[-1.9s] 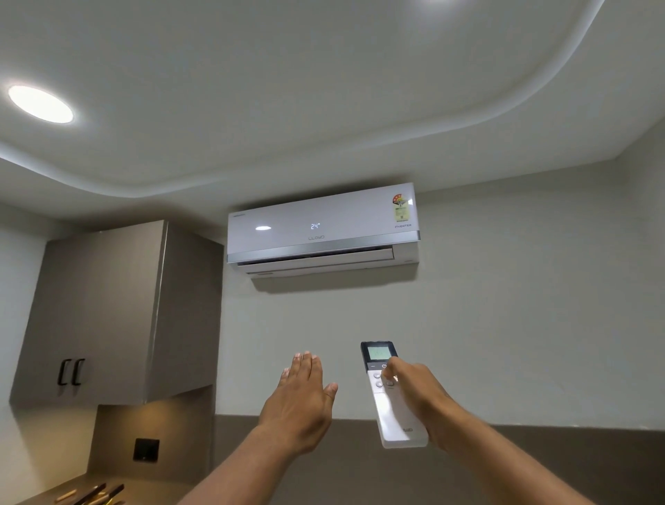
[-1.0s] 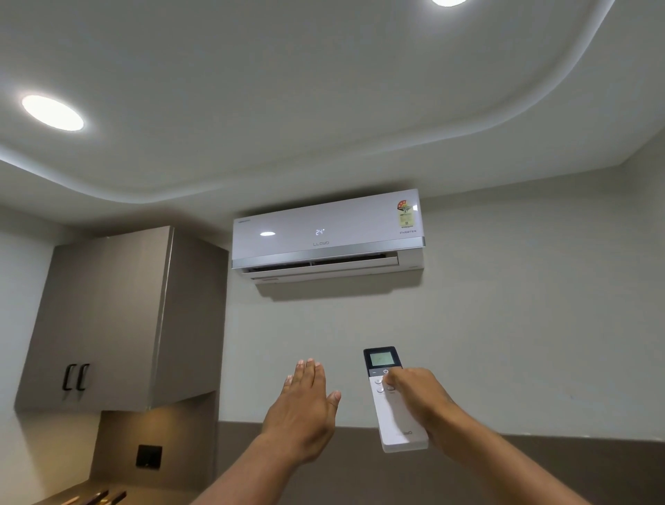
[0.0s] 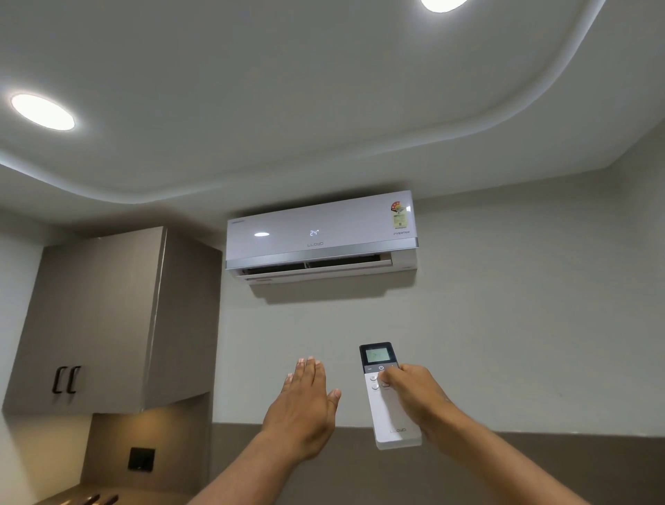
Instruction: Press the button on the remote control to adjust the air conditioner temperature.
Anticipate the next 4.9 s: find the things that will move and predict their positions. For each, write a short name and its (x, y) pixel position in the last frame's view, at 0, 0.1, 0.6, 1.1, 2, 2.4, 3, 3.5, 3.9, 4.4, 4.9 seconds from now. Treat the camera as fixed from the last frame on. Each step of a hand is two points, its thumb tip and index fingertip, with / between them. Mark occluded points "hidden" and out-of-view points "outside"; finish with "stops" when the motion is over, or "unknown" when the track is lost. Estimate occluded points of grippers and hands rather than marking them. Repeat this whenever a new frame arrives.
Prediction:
white air conditioner remote control: (389, 396) (388, 395) (380, 393) (379, 386) (380, 382) (378, 383) (374, 384) (378, 385) (415, 389) (452, 396) (416, 400)
left hand: (333, 387)/(317, 357) (332, 387)/(317, 357) (325, 385)/(310, 355) (324, 380)/(308, 351) (324, 378)/(309, 350) (321, 378)/(306, 349) (311, 376)/(297, 349) (324, 377)/(311, 350) (371, 378)/(357, 350) (395, 384)/(377, 353) (356, 385)/(338, 355)
right hand: (385, 381)/(382, 388) (384, 381)/(381, 388) (378, 379)/(373, 386) (376, 372)/(371, 379) (377, 370)/(373, 377) (375, 371)/(370, 377) (371, 372)/(367, 378) (375, 370)/(369, 376) (414, 374)/(406, 378) (447, 381)/(450, 388) (416, 383)/(414, 392)

